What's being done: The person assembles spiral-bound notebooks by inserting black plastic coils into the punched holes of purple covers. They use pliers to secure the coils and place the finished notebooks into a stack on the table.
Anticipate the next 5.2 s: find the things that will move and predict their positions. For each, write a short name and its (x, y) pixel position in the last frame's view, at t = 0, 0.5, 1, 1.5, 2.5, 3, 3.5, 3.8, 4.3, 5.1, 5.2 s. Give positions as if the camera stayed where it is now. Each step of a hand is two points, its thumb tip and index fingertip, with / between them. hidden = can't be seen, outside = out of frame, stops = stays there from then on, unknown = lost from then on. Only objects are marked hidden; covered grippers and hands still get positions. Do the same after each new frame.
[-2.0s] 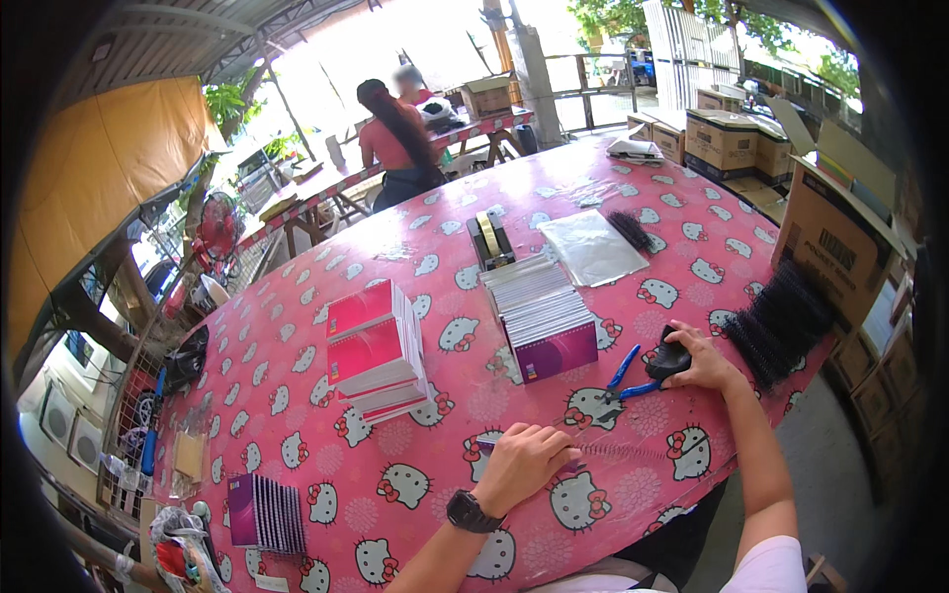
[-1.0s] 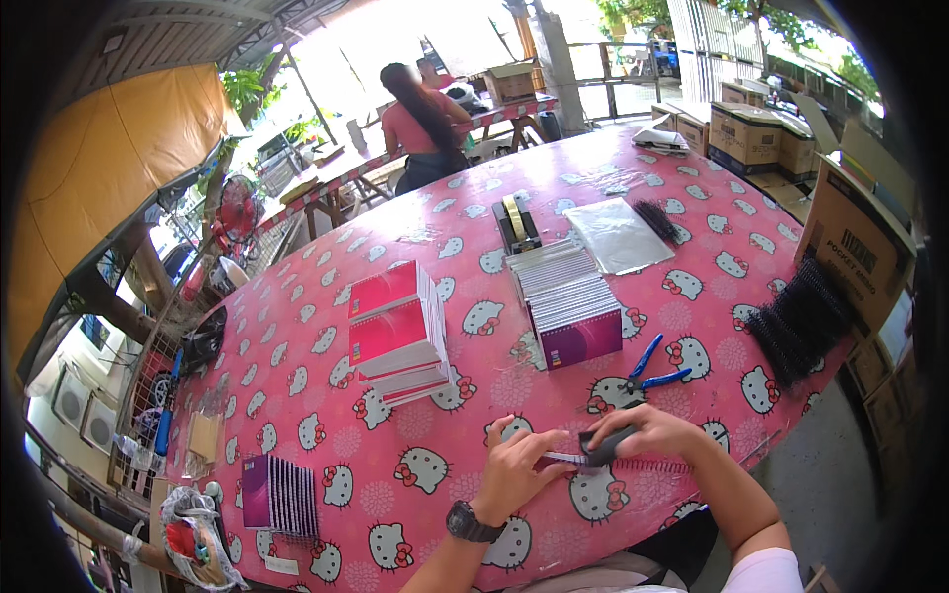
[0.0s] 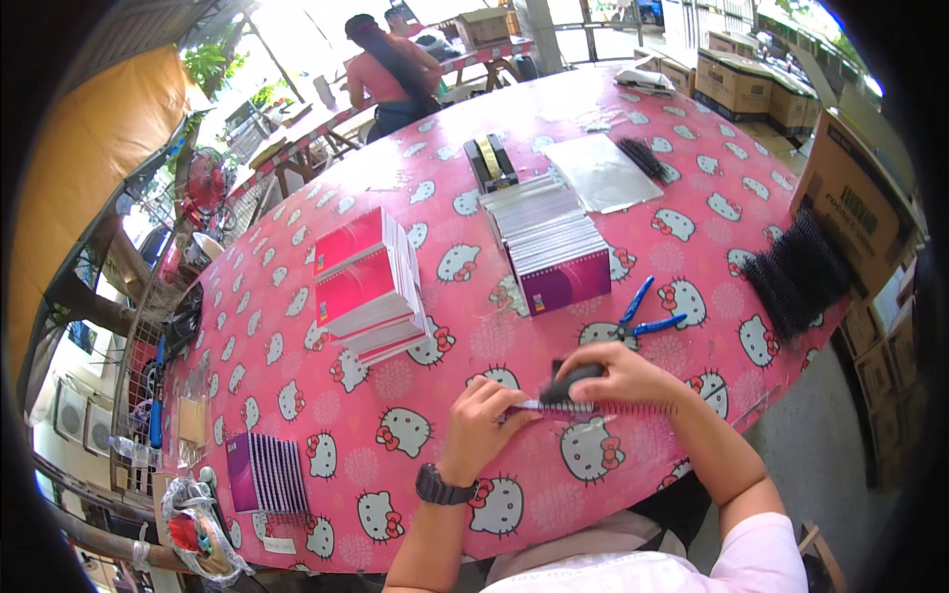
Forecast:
black rubber pad: (569, 384) (578, 404) (575, 392) (589, 396) (633, 337) (599, 367) (586, 381) (575, 378) (554, 389) (536, 403) (537, 391)
purple pocket notebook: (531, 411) (531, 408) (532, 401) (535, 403) (521, 410) (520, 430) (529, 418) (528, 419) (513, 420) stops
black spiral coil: (623, 408) hidden hidden hidden (621, 385) (622, 407) (624, 418) (617, 415) (602, 412) (577, 425) (556, 424)
left hand: (532, 413)/(521, 400) (533, 410)/(521, 395) (527, 404)/(512, 389) (523, 403)/(511, 389) (567, 396)/(562, 384) (564, 420)/(553, 406) (546, 423)/(535, 415) (543, 422)/(527, 413) (536, 426)/(504, 379) (490, 421)/(487, 405) (489, 420)/(485, 405)
right hand: (575, 398)/(563, 381) (585, 438)/(565, 401) (591, 435)/(564, 399) (596, 446)/(576, 413) (636, 376)/(624, 322) (611, 372)/(590, 361) (594, 396)/(575, 381) (581, 378)/(567, 372) (577, 392)/(551, 386) (553, 406)/(536, 388) (545, 408)/(534, 385)

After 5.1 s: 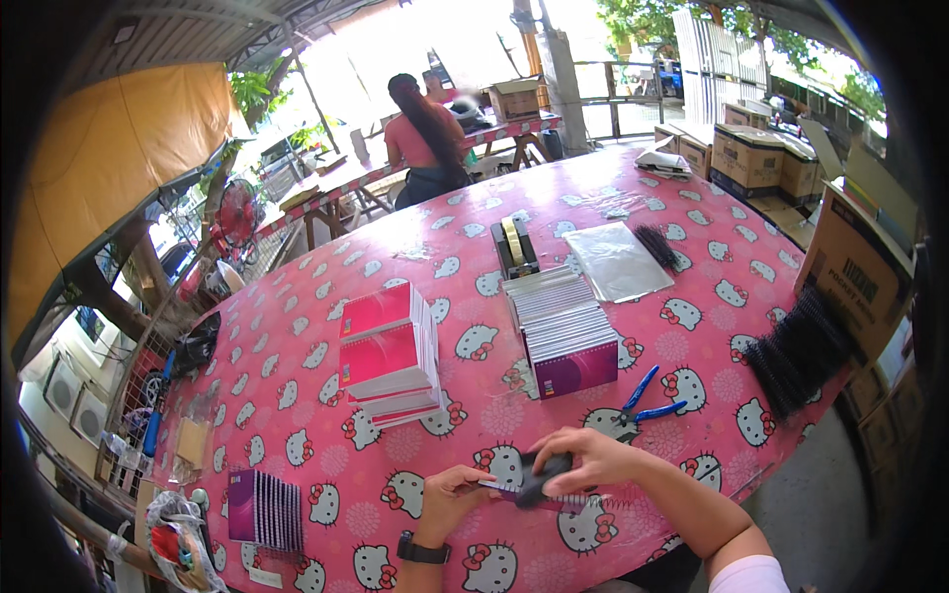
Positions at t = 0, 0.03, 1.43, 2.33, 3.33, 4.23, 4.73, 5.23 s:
black rubber pad: (540, 479) (541, 468) (570, 428) (570, 428) (570, 428) (570, 428) (570, 428) (577, 426)
purple pocket notebook: (516, 495) (520, 496) (533, 522) (532, 533) (304, 564) (248, 500) (239, 503) (239, 503)
black spiral coil: (575, 501) (556, 499) (536, 514) (537, 528) (276, 550) (261, 501) (253, 506) (253, 506)
left hand: (494, 491)/(492, 477) (492, 491)/(491, 477) (501, 519)/(498, 507) (513, 524)/(512, 516) (329, 546)/(280, 517) (235, 510)/(229, 498) (226, 506)/(211, 498) (430, 453)/(421, 423)
right hand: (555, 482)/(541, 465) (547, 484)/(539, 463) (531, 514)/(519, 500) (519, 540)/(531, 512) (298, 535)/(297, 519) (250, 464)/(256, 449) (318, 486)/(310, 452) (601, 457)/(588, 438)

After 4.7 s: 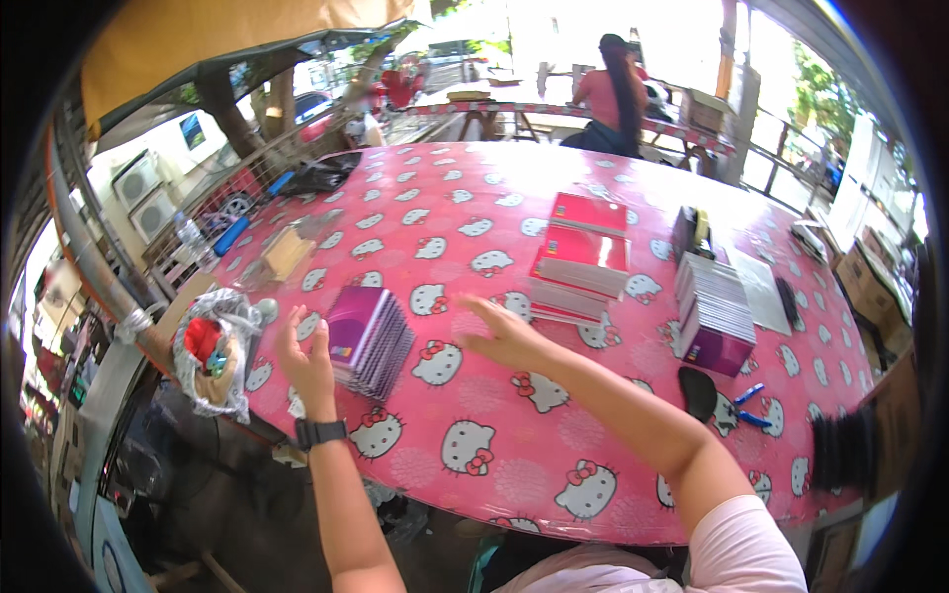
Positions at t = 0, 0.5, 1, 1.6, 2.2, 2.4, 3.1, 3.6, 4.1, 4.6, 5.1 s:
black rubber pad: (697, 393) (694, 396) (776, 421) (776, 421) (776, 421) (776, 421) (776, 421) (776, 421) (764, 427) (786, 412) (696, 432)
purple pocket notebook: (718, 351) (718, 351) (713, 346) (673, 391) (667, 395) (665, 396) (666, 402) (657, 405) (653, 409) (651, 417) (654, 438)
black spiral coil: hidden hidden hidden hidden (721, 405) (720, 405) (709, 409) (723, 422) (717, 428) (712, 448) (706, 468)
left hand: (319, 323)/(303, 308) (605, 352)/(617, 320) (719, 333)/(722, 327) (674, 387)/(701, 379) (664, 398)/(692, 392) (663, 401)/(692, 394) (675, 408)/(688, 394) (702, 420)/(697, 405) (700, 422)/(691, 408) (695, 423)/(691, 407) (665, 446)/(660, 432)
right hand: (457, 340)/(456, 304) (696, 434)/(696, 412) (785, 456)/(791, 440) (821, 438)/(824, 437) (718, 404)/(714, 390) (713, 412)/(712, 397) (706, 417)/(707, 399) (761, 404)/(789, 372) (746, 458)/(770, 402) (770, 428)/(785, 398) (697, 437)/(679, 428)

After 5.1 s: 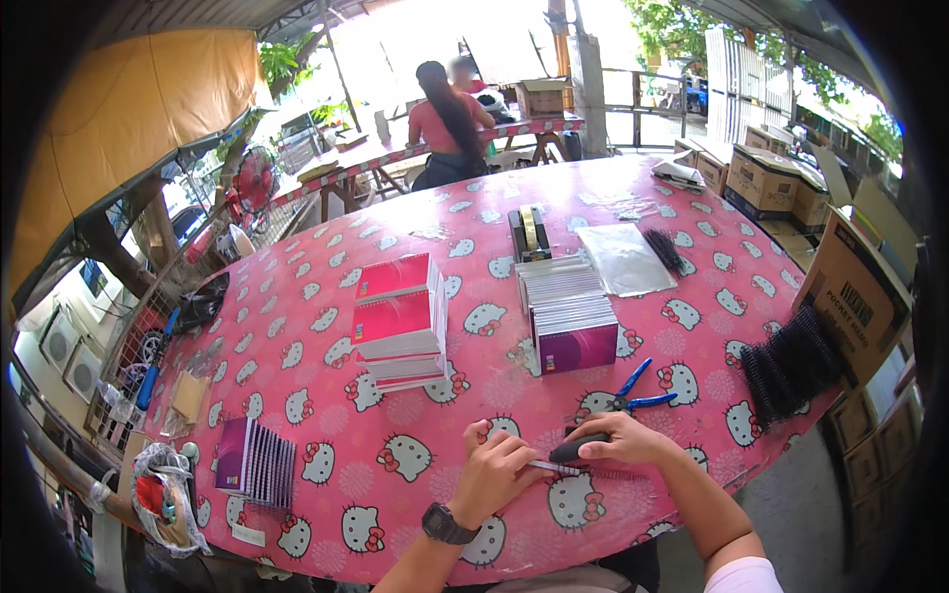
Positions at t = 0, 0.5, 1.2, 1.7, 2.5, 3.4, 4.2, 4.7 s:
black rubber pad: (578, 446) (572, 435) (544, 428) (531, 428) hidden (545, 410) stops
purple pocket notebook: (537, 466) (534, 463) (520, 454) (528, 452) (514, 443) (504, 472) (482, 474) (459, 485)
black spiral coil: (608, 474) (604, 475) (545, 461) (553, 450) (521, 429) (500, 432) (478, 431) (440, 445)
left hand: (549, 471)/(537, 460) (545, 469)/(537, 430) (493, 451)/(484, 433) (489, 446)/(487, 429) (499, 436)/(500, 422) (481, 433)/(482, 422) (466, 438)/(463, 432) (450, 443)/(441, 436)
right hand: (576, 454)/(567, 443) (568, 440)/(570, 428) (542, 435)/(542, 417) (532, 425)/(530, 427) (510, 450)/(506, 419) (495, 437)/(492, 416) (466, 442)/(483, 428) (445, 443)/(452, 439)

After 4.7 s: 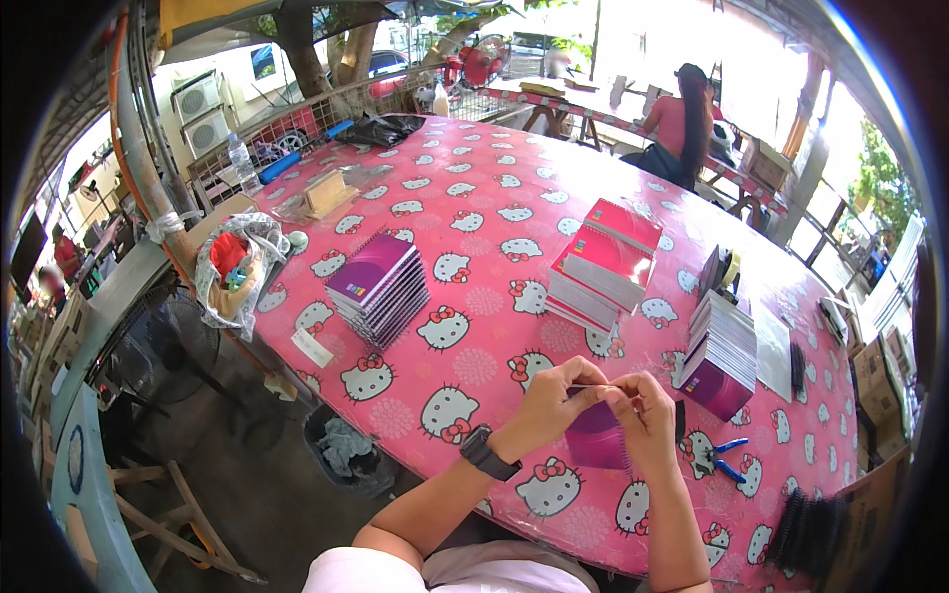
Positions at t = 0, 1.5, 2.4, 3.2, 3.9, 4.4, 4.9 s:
purple pocket notebook: (598, 431) (369, 265) stops
black spiral coil: (593, 387) (389, 278) stops
purple pocket notebook: (715, 390) (715, 390) hidden (624, 458) (609, 443) stops
black spiral coil: hidden hidden hidden hidden (686, 452) (677, 459) (657, 451)
left hand: (612, 391)/(600, 380) (286, 289)/(291, 272) (655, 461)/(685, 435) (626, 453)/(654, 446) (623, 443)/(639, 434) stops
right hand: (612, 389)/(614, 389) (432, 266)/(434, 253) (649, 465)/(657, 448) (778, 506)/(783, 504) (674, 456)/(678, 440) (664, 467)/(670, 451) (659, 469)/(664, 438)

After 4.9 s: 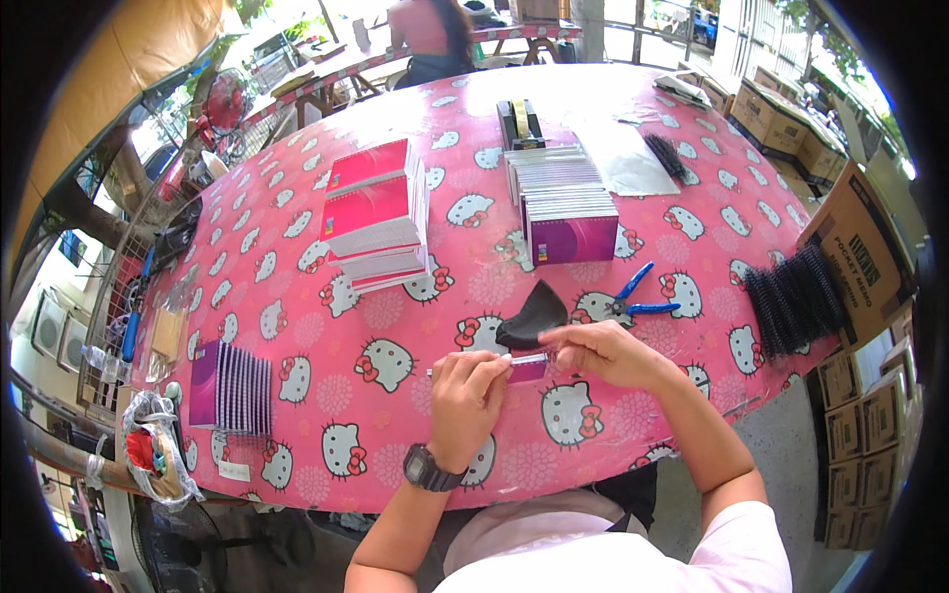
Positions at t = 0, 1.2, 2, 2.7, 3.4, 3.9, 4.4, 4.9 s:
black rubber pad: (534, 316) (576, 366) (535, 351) (512, 351) (522, 322) (548, 314) stops
purple pocket notebook: (507, 368) (509, 397) (499, 394) (489, 374) (495, 375) (485, 361) (481, 370) (487, 390)
black spiral coil: (546, 354) (581, 406) (552, 405) (511, 377) (512, 368) (486, 351) (478, 349) (457, 355)
left hand: (510, 374)/(505, 362) (520, 403)/(505, 388) (504, 399)/(492, 346) (457, 377)/(450, 358) (451, 375)/(448, 355) (459, 359)/(455, 342) (457, 356)/(439, 340) (450, 361)/(424, 359)
right hand: (561, 369)/(542, 337) (590, 370)/(553, 369) (539, 369)/(526, 354) (514, 360)/(501, 351) (500, 342)/(496, 305) (479, 360)/(470, 335) (473, 361)/(467, 332) (458, 360)/(464, 343)

